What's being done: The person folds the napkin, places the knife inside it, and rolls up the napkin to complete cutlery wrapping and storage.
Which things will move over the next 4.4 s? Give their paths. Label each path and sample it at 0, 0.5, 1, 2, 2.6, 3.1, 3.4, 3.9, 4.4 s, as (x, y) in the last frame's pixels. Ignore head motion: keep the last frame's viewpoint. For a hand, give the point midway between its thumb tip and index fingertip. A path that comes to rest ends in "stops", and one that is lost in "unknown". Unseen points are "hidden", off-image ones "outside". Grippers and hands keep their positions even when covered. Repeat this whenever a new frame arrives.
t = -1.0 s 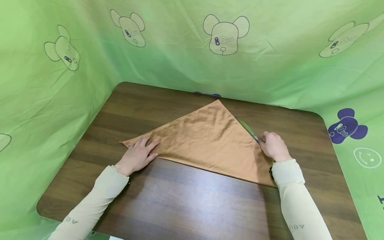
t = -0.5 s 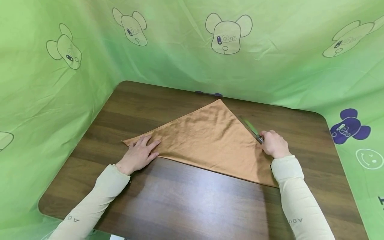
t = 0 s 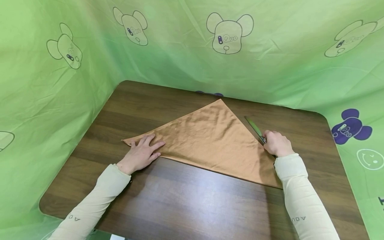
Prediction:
shiny table knife: (264, 140) (264, 140) (265, 140) (266, 138) (254, 136) (245, 140) (238, 143) (227, 149) (220, 154)
right hand: (271, 142) (271, 143) (271, 142) (272, 140) (264, 143) (255, 146) (249, 149) (238, 155) (231, 157)

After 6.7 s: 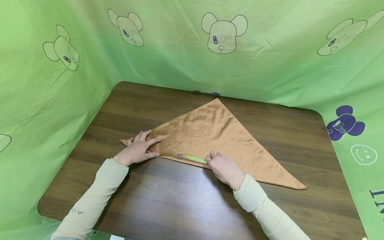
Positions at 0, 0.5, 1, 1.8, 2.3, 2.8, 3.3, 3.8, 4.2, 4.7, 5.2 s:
right hand: (216, 165) (216, 165) (218, 164) (228, 165) (235, 167) (238, 160) (258, 162) (263, 163) stops

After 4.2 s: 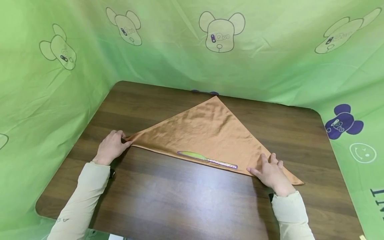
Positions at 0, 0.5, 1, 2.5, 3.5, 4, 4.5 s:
left hand: (130, 142) (132, 134) (132, 128) (139, 117) (165, 112) (184, 112) (199, 115)

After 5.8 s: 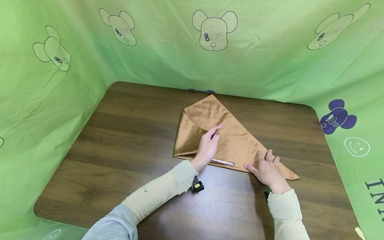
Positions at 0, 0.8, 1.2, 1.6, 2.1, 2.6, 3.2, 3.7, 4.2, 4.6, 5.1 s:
left hand: (225, 129) (233, 143) (236, 150) (236, 152) (238, 153) (224, 159) (216, 162) (217, 169) stops
right hand: (257, 159) (257, 158) (257, 158) (257, 158) (257, 159) (257, 158) (257, 158) (257, 158) (276, 154) (318, 167) (307, 172)

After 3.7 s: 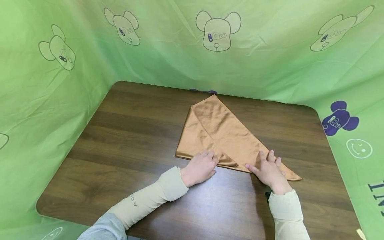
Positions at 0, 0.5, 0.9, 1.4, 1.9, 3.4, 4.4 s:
right hand: (259, 158) (278, 155) (321, 168) (309, 173) (298, 172) unknown

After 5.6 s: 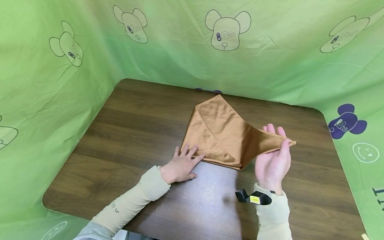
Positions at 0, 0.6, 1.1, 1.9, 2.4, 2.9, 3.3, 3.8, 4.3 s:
orange satin napkin: (220, 135) (217, 134) (215, 133) (214, 133) stops
left hand: (205, 167) (204, 167) (200, 168) (187, 165) (186, 166) (187, 154) (189, 155) (187, 156) (184, 155)
right hand: (290, 134) (263, 128) (234, 128) (199, 136) (190, 141) (196, 134) (216, 142) (229, 153) (224, 153)

